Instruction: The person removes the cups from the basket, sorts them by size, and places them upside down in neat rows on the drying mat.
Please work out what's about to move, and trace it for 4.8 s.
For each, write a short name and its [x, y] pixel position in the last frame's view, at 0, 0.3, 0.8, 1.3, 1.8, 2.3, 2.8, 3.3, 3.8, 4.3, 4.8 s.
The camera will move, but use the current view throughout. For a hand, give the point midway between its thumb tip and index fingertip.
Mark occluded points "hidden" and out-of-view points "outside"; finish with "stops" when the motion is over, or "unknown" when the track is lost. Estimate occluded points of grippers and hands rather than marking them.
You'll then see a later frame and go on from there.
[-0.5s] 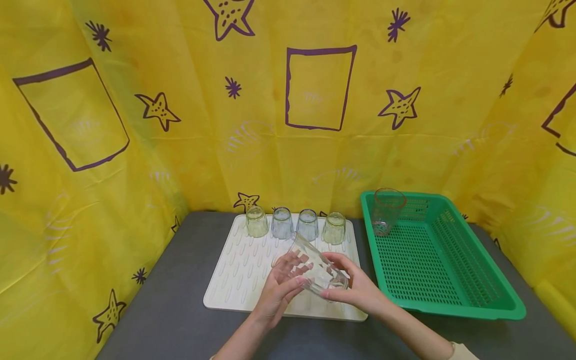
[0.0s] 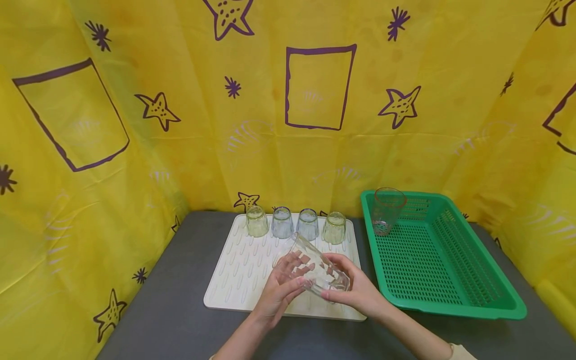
tall clear glass: [311, 266] [311, 266] [312, 271] [312, 281] [311, 283] [309, 281] [307, 278] [305, 275] stops
left hand: [300, 267] [299, 267] [284, 260] [286, 269] [286, 276] [285, 275] [282, 274] [278, 271] [277, 272] [276, 271] [270, 273]

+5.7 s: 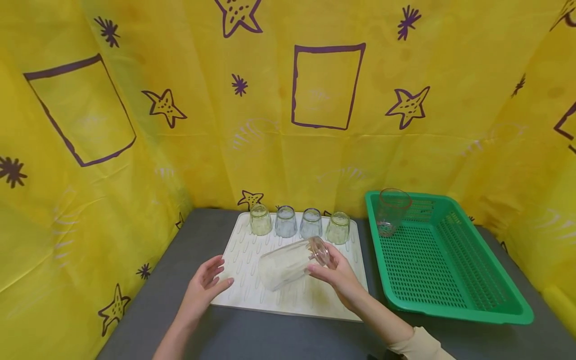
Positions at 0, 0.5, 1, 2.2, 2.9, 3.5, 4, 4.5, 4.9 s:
tall clear glass: [293, 264] [287, 256] [280, 252] [257, 251] [251, 251] stops
left hand: [224, 270] [213, 273] [210, 276] stops
right hand: [309, 254] [303, 246] [291, 242] [256, 237] [245, 239] [241, 241] [242, 241] [252, 239] [267, 238]

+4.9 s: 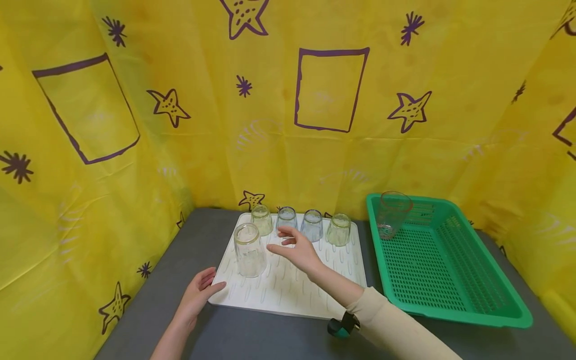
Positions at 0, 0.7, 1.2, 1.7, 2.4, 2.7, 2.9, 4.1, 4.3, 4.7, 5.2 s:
right hand: [269, 238] [299, 235] [331, 224] [366, 208] [397, 198] [402, 197] [405, 198] [400, 202] [398, 202] [397, 203] [402, 201]

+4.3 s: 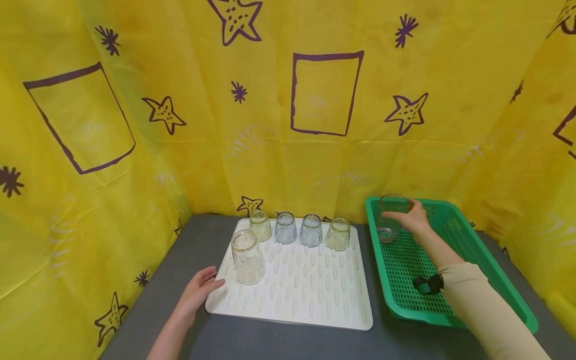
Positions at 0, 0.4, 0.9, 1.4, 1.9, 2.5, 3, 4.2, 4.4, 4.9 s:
tall pink glass: [392, 219] [392, 219] [394, 218] [399, 218] [404, 219] [405, 222] [396, 224] [350, 244] [345, 247] [334, 255]
left hand: [213, 277] [214, 278] [215, 278] [215, 278] [215, 278] [212, 276] [229, 277] [283, 266] [291, 262] [306, 257]
right hand: [398, 205] [397, 206] [402, 204] [407, 202] [415, 202] [417, 204] [409, 207] [358, 226] [350, 230] [337, 240]

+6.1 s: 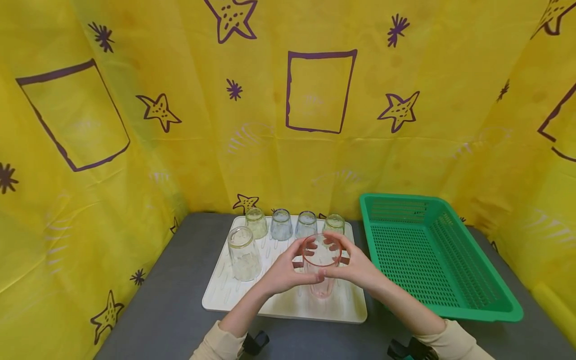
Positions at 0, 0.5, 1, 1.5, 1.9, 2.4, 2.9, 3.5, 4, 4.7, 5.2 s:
tall pink glass: [321, 264] [318, 264] [313, 256] [316, 249] [316, 248] [317, 250] [321, 256] [322, 264] [321, 268] [322, 264] [319, 259]
left hand: [316, 258] [313, 257] [301, 248] [297, 242] [297, 242] [299, 245] [297, 246] [301, 252] [303, 260] [299, 258] [296, 255]
right hand: [318, 251] [317, 251] [325, 248] [325, 251] [322, 255] [325, 257] [331, 262] [334, 268] [332, 273] [334, 262] [334, 257]

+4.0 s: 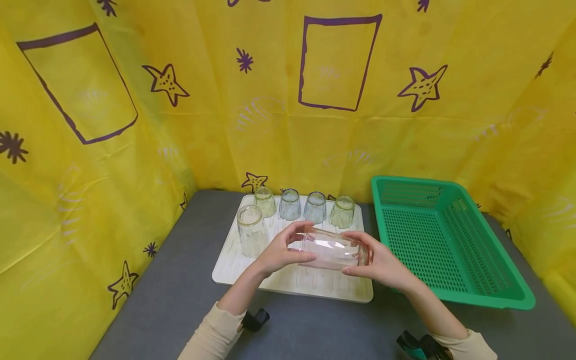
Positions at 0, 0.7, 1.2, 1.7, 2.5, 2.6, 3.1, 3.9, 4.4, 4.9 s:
tall pink glass: [329, 249] [331, 246] [328, 240] [328, 241] [330, 240] [328, 240] [320, 236] [309, 233] [304, 233] [302, 235]
left hand: [312, 240] [308, 239] [305, 235] [304, 235] [299, 242] [295, 243] [248, 240] [225, 247] [226, 254] [225, 254]
right hand: [341, 254] [343, 244] [343, 239] [344, 238] [341, 230] [340, 230] [330, 231] [314, 224] [304, 223] [299, 226]

